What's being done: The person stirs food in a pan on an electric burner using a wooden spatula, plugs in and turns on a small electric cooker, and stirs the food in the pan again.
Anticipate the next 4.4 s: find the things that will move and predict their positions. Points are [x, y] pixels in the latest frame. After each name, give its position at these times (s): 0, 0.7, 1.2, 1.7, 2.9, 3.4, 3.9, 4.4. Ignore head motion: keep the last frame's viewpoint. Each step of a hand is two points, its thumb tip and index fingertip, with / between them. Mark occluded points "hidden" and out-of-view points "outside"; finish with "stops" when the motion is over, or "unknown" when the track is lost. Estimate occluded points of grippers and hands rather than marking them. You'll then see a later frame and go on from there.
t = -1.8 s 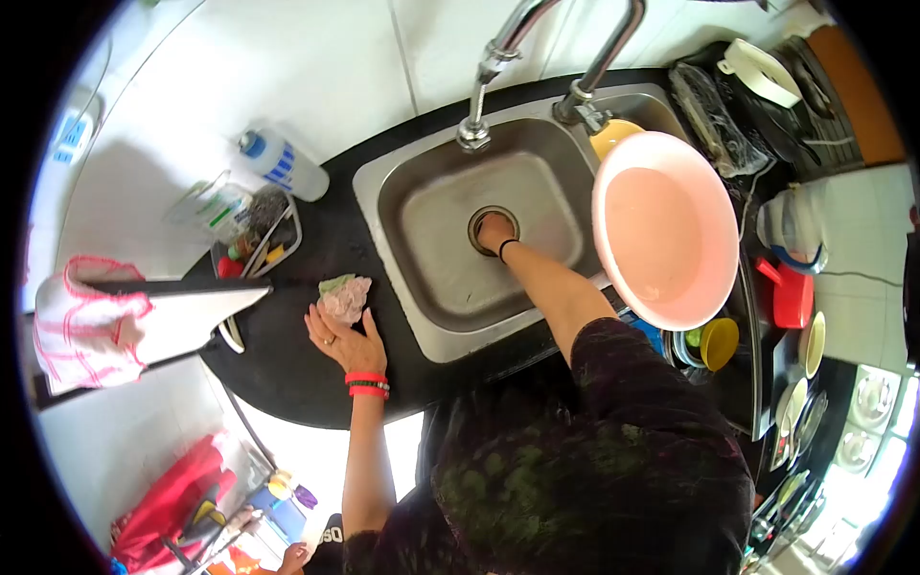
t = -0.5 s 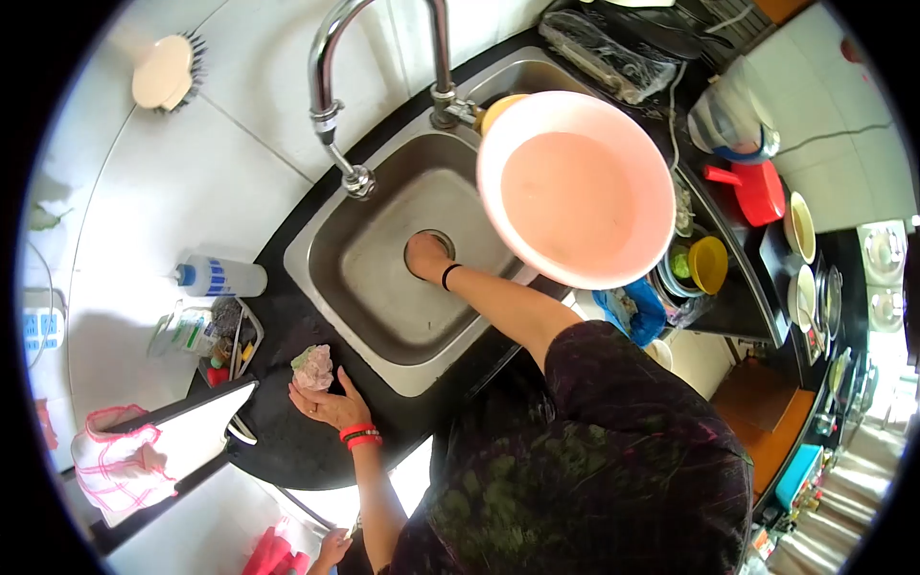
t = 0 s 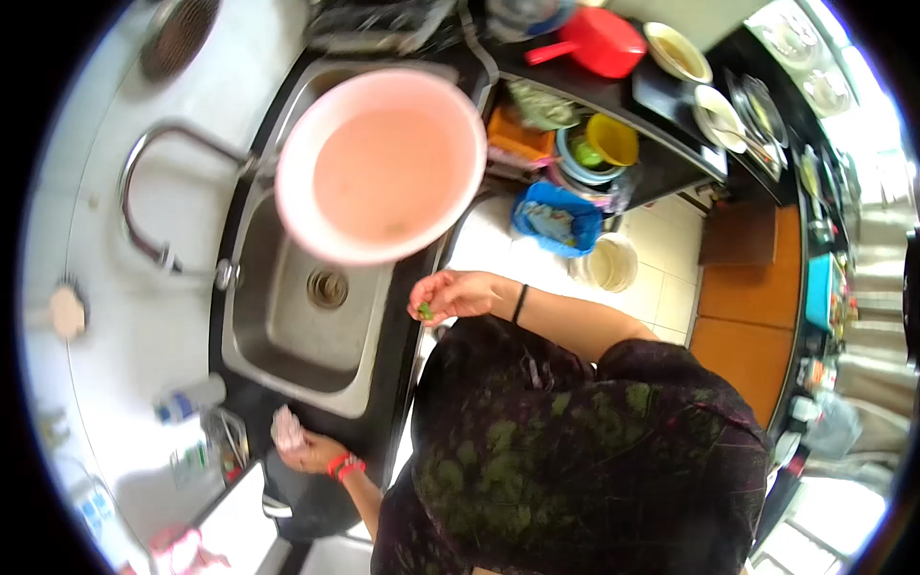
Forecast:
wooden spatula: hidden [724, 123] [724, 123] [724, 123] [792, 138] [766, 105] [772, 114] [777, 121]
left hand: [294, 426]/[278, 427] [390, 380]/[368, 393] [619, 222]/[611, 192] [598, 287]/[578, 278] [670, 248]/[661, 246] [686, 258]/[683, 258] [679, 234]/[675, 234] [679, 225]/[677, 228]
right hand: [431, 310]/[416, 307] [587, 171]/[584, 173] [626, 177]/[608, 179] [776, 182]/[796, 173] [806, 148]/[803, 145] [782, 118]/[778, 116] [788, 126]/[784, 124] [791, 132]/[788, 131]

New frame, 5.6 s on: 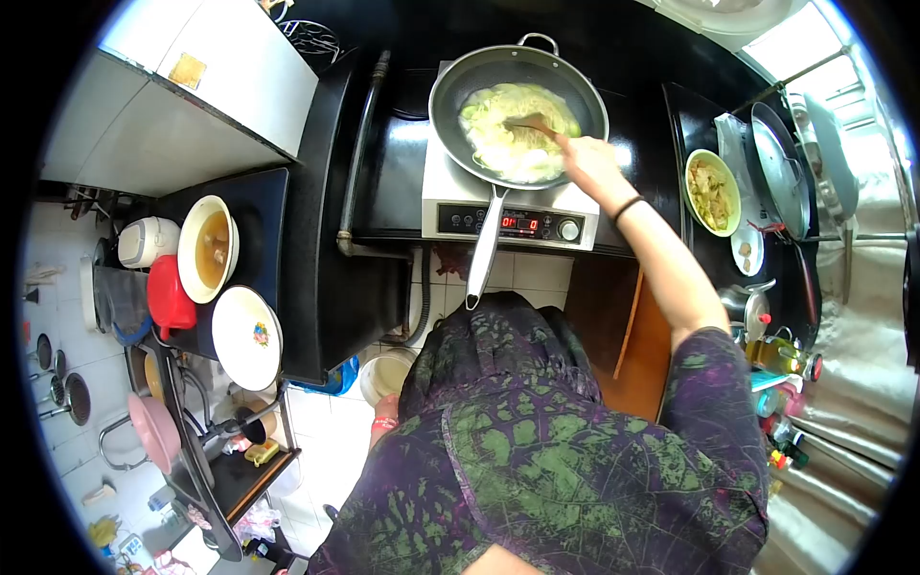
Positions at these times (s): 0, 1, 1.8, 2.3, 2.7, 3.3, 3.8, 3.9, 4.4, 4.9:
wooden spatula: [542, 128] [596, 135] [554, 117] [590, 91] [499, 86] [594, 137] [576, 161] [584, 173] stops
left hand: [397, 395]/[402, 400] [472, 210]/[459, 196] [515, 240]/[503, 245] [515, 241]/[503, 246] [514, 241]/[503, 247] [515, 242]/[503, 245] [512, 242]/[503, 244] [508, 240]/[499, 243] [499, 239]/[489, 242] [498, 239]/[488, 242]
right hand: [568, 148]/[568, 150] [623, 162]/[619, 152] [588, 129]/[585, 130] [612, 81]/[622, 97] [522, 80]/[523, 80] [639, 146]/[636, 142] [609, 175]/[604, 148] [594, 197]/[602, 164] [568, 240]/[572, 230] [573, 242]/[577, 228]

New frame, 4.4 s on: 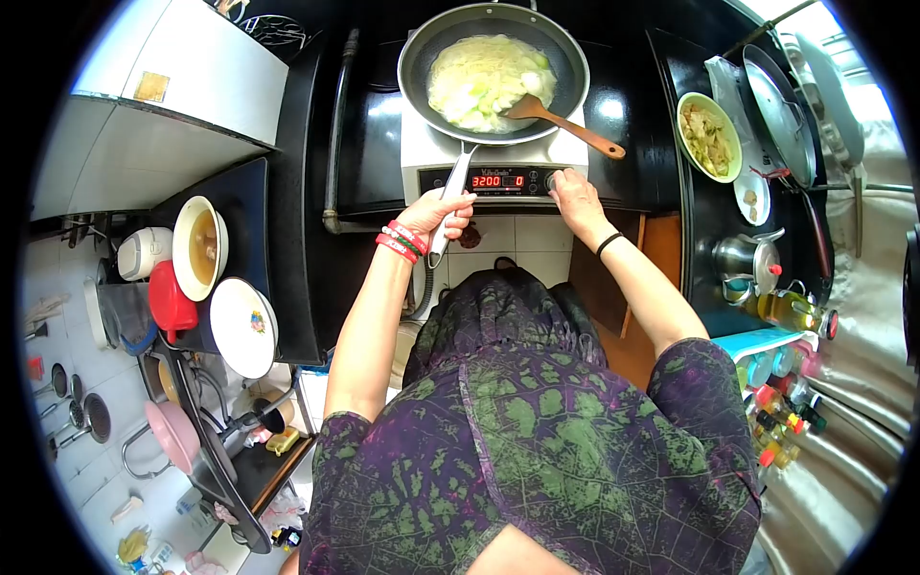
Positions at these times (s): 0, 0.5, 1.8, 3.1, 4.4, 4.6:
wooden spatula: [561, 122] [561, 122] [561, 122] [526, 61] [514, 75] [537, 82]
left hand: [475, 196]/[465, 201] [474, 197]/[464, 201] [483, 198]/[473, 204] [476, 218]/[472, 229] [478, 212]/[471, 221] [478, 211]/[470, 220]
right hand: [555, 193]/[558, 183] [560, 196]/[563, 180] [564, 191]/[562, 183] [561, 82]/[554, 84] [543, 92]/[543, 89] [576, 90]/[566, 86]

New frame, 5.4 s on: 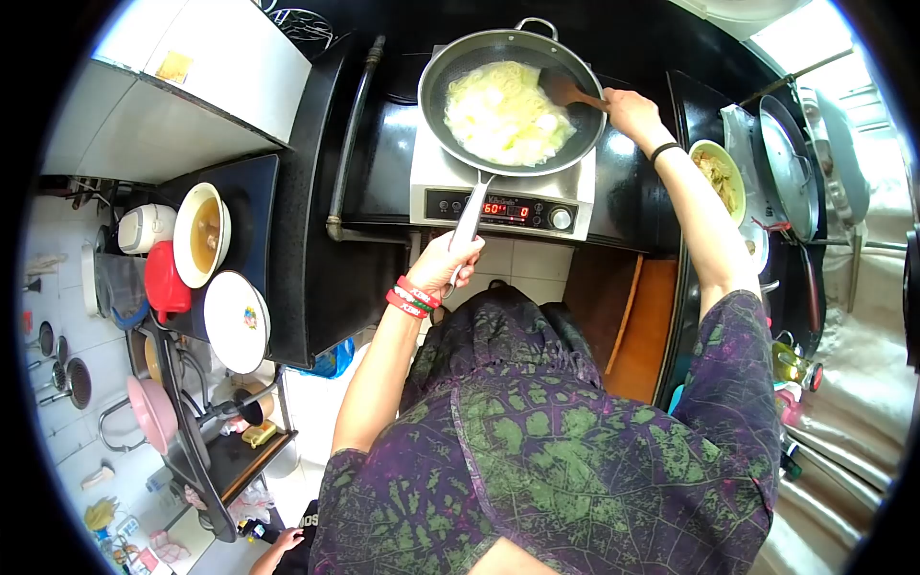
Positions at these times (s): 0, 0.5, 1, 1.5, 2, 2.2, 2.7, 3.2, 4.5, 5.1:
wooden spatula: [582, 98] [534, 122] [544, 99] [541, 107] [528, 127] [524, 126] [531, 110] [589, 93] [525, 126] [556, 124]
gray frying pan with silver handle: [507, 102] [505, 102] [505, 102] [506, 102] [506, 104] [507, 104] [509, 103] [508, 103] [529, 103] [522, 105]
right hand: [608, 102]/[609, 101] [556, 134]/[565, 128] [574, 112]/[579, 102] [565, 117]/[571, 110] [554, 141]/[563, 135] [554, 141]/[562, 132] [559, 119]/[563, 123] [619, 96]/[623, 98] [561, 132]/[565, 134] [587, 131]/[586, 129]

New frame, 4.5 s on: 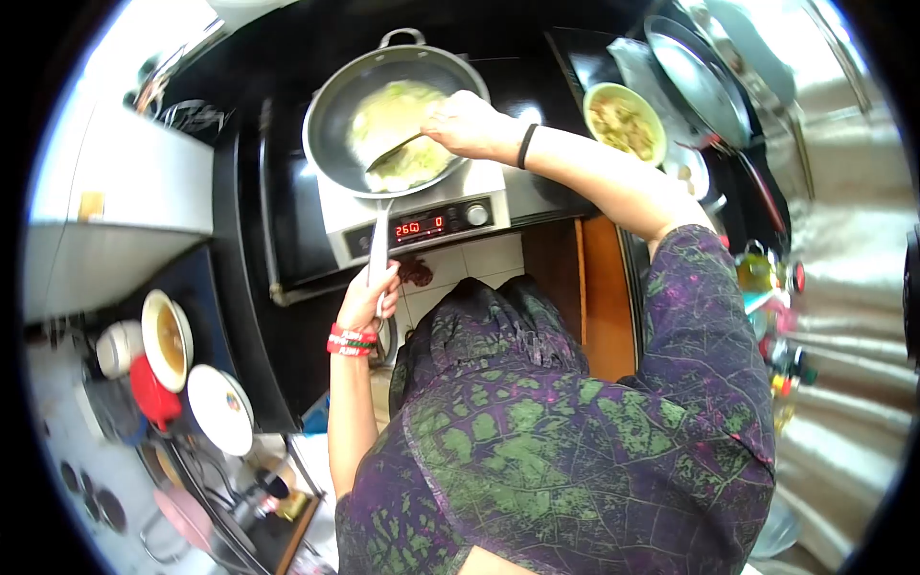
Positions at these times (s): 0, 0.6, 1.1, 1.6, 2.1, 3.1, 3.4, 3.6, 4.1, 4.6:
wooden spatula: [407, 141] [437, 128] [455, 104] [455, 76] [406, 73] [441, 154] [383, 148] [405, 92] [421, 121] [418, 140]
gray frying pan with silver handle: [395, 121] [389, 125] [374, 130] [371, 130] [371, 130] [349, 165] [342, 163] [351, 149] [372, 134] [373, 135]
left hand: [393, 269]/[396, 268] [395, 272]/[392, 260] [392, 282]/[389, 286] [389, 289]/[379, 272] [392, 291]/[387, 285] [396, 282]/[390, 281] stops
right hand: [435, 135]/[440, 135] [462, 124]/[463, 122] [472, 99]/[476, 98] [471, 70]/[474, 69] [432, 66]/[431, 66] [456, 140]/[453, 137] [407, 136]/[406, 137] [428, 91]/[429, 91] [456, 121]/[462, 124] [445, 146]/[452, 149]

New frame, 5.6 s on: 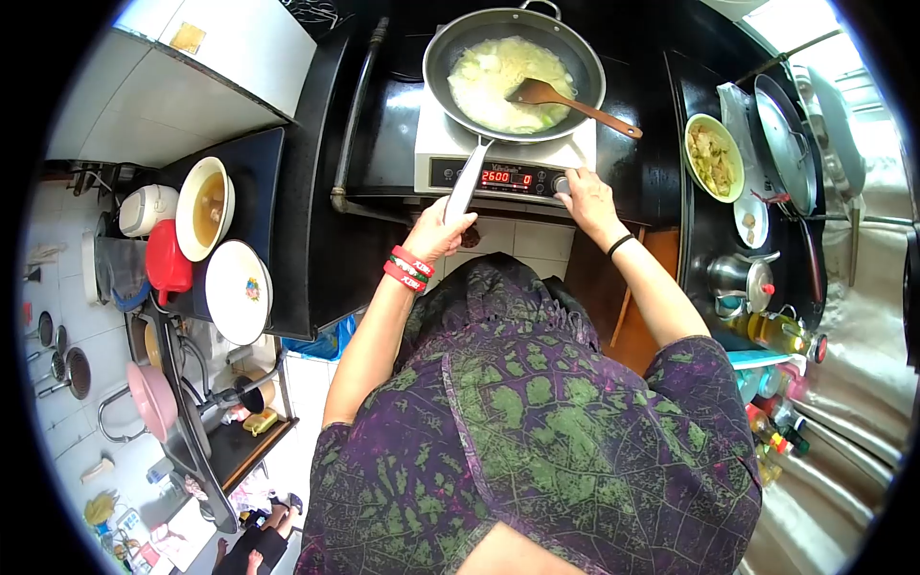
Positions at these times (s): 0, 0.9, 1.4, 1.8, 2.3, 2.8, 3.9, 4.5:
wooden spatula: [571, 103] [571, 103] [570, 104] [578, 88] [546, 72] [534, 46] [546, 85] [547, 62]
right hand: [562, 195]/[570, 178] [565, 198]/[571, 186] [603, 122]/[615, 110] [616, 104]/[611, 96] [585, 79]/[581, 75] [543, 46]/[543, 51] [578, 99]/[569, 95] [580, 75]/[574, 69]

